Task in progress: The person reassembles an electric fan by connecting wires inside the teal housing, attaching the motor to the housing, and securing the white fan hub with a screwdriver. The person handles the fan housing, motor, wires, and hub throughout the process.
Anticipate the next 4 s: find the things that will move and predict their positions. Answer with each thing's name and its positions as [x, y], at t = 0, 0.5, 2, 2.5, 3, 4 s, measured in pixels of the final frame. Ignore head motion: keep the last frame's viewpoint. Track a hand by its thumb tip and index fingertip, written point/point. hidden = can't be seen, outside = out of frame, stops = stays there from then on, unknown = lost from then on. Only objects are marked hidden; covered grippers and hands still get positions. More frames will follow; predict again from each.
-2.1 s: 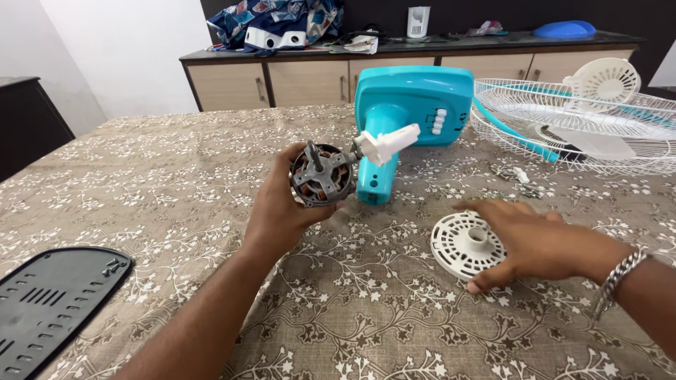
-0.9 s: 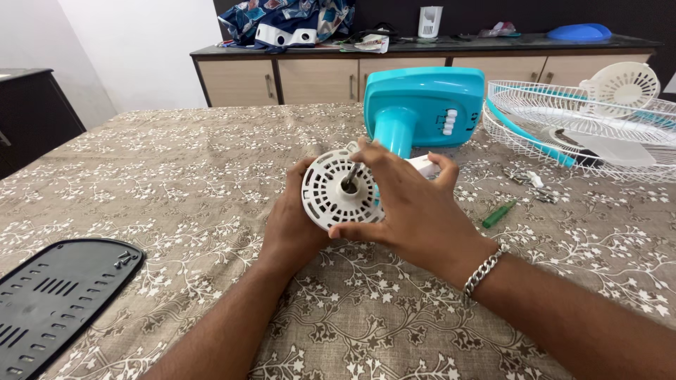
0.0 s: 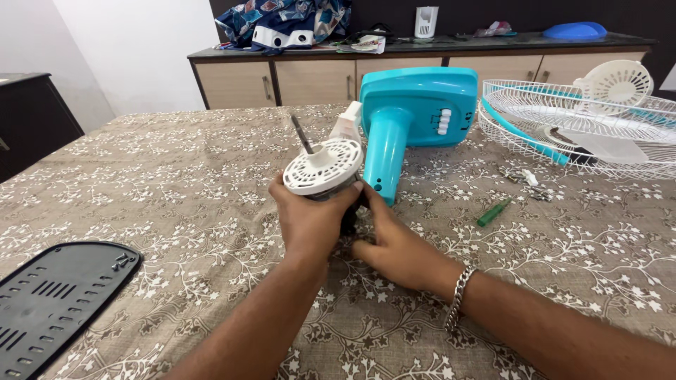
metal fan motor with shaft and white bracket: [333, 193] [355, 188] [408, 155] [381, 171] [373, 197] [376, 197]
round white slotted motor cover: [322, 167] [359, 162] [418, 120] [385, 137] [373, 167] [373, 166]
teal fan base housing: [412, 116] [412, 116] [244, 122] [170, 155] [152, 191] [163, 185]
left hand: [360, 187]/[290, 172] [359, 203]/[305, 161] [297, 137]/[302, 146] [274, 191]/[280, 179] [252, 209]/[285, 226] [281, 202]/[290, 168]
right hand: [347, 245]/[363, 177] [337, 206]/[381, 172] [430, 164]/[391, 161] [388, 185]/[393, 146] [376, 216]/[380, 158] [378, 212]/[395, 147]

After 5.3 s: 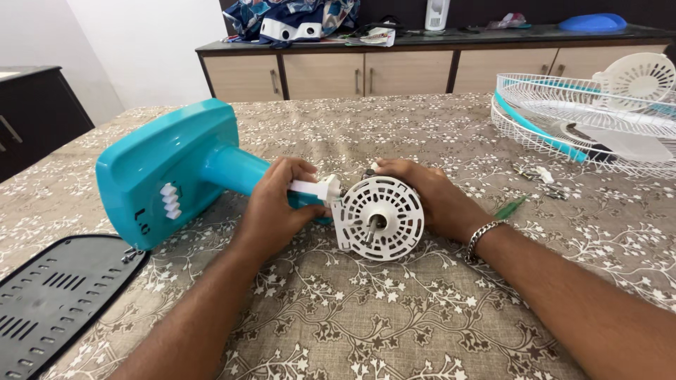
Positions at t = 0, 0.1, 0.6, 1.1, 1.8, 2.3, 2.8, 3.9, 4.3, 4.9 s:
metal fan motor with shaft and white bracket: [377, 206] [375, 206] [387, 202] [387, 199] [392, 202] [396, 182] [385, 193] stops
round white slotted motor cover: [380, 217] [380, 218] [391, 212] [385, 219] [397, 218] [402, 180] [391, 171] [388, 189] stops
left hand: [328, 211]/[309, 183] [325, 214]/[312, 182] [332, 216]/[317, 190] [331, 218]/[314, 196] [329, 211]/[324, 200] [332, 176]/[324, 165] [321, 153]/[310, 146] [396, 203]/[384, 157] [395, 207]/[384, 161] [398, 208]/[385, 165]
right hand: [389, 219]/[380, 173] [388, 216]/[380, 174] [413, 235]/[391, 169] [407, 220]/[401, 209] [427, 213]/[413, 203] [429, 171]/[428, 161] [416, 222]/[422, 149] [380, 224]/[397, 168] [379, 225]/[396, 168] [381, 224]/[398, 162]

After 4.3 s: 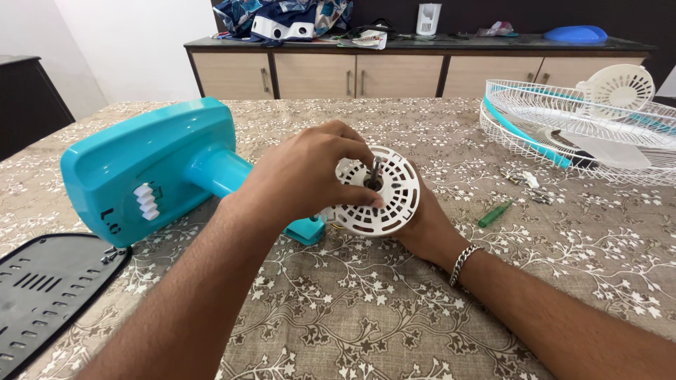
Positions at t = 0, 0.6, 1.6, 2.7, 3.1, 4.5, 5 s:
left hand: [382, 209]/[371, 163] [385, 211]/[372, 166] [379, 213]/[366, 167] [381, 205]/[366, 170] [374, 205]/[368, 171] [380, 198]/[364, 164] [380, 209]/[356, 138]

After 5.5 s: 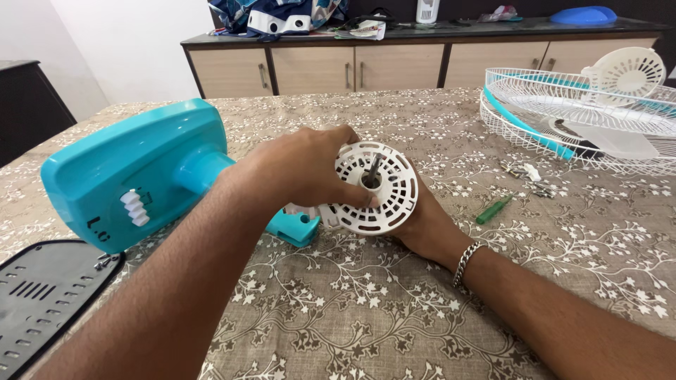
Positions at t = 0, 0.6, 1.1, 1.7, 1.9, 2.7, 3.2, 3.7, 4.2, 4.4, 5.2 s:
small metal screw: hidden hidden hidden hidden hidden hidden [541, 196] [547, 182] [446, 154] [401, 160] [376, 195]
right hand: [365, 227]/[381, 161] [365, 227]/[381, 163] [363, 232]/[378, 162] [374, 249]/[379, 173] [405, 227]/[400, 153] [547, 199]/[549, 189] [552, 196]/[559, 190] [550, 182]/[564, 178] [451, 157]/[451, 156] [410, 161]/[407, 156] [383, 207]/[378, 191]

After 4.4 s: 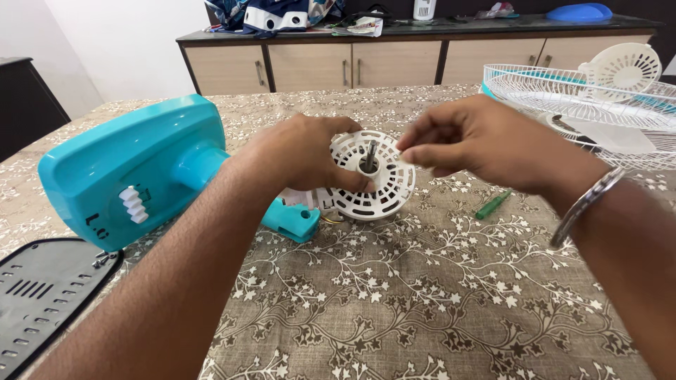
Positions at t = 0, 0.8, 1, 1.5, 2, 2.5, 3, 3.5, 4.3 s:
small metal screw: [398, 156] [373, 191] [372, 192] [370, 192] [372, 195] [380, 223] [387, 250] [395, 276] hidden
right hand: [408, 157]/[405, 152] [380, 203]/[376, 187] [375, 202]/[376, 188] [377, 205]/[373, 187] [379, 208]/[374, 190] [382, 231]/[385, 221] [384, 290]/[378, 281] [401, 288]/[400, 275] [397, 262]/[394, 258]

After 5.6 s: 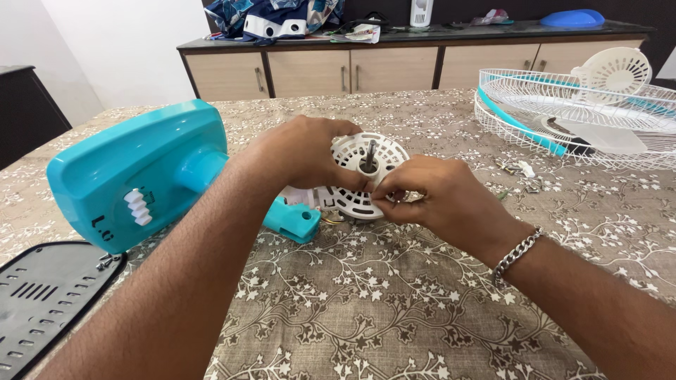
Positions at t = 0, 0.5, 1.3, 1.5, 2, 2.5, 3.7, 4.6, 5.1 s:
green screwdriver: [502, 196] [502, 196] [502, 196] [502, 196] [502, 196] [502, 196] [406, 151] [401, 153] [396, 153]
right hand: [380, 209]/[380, 199] [379, 210]/[381, 199] [377, 211]/[387, 201] [369, 208]/[389, 193] [424, 169]/[412, 159] [492, 214]/[475, 201] [393, 160]/[406, 141] [387, 171]/[400, 129] [387, 171]/[399, 130]

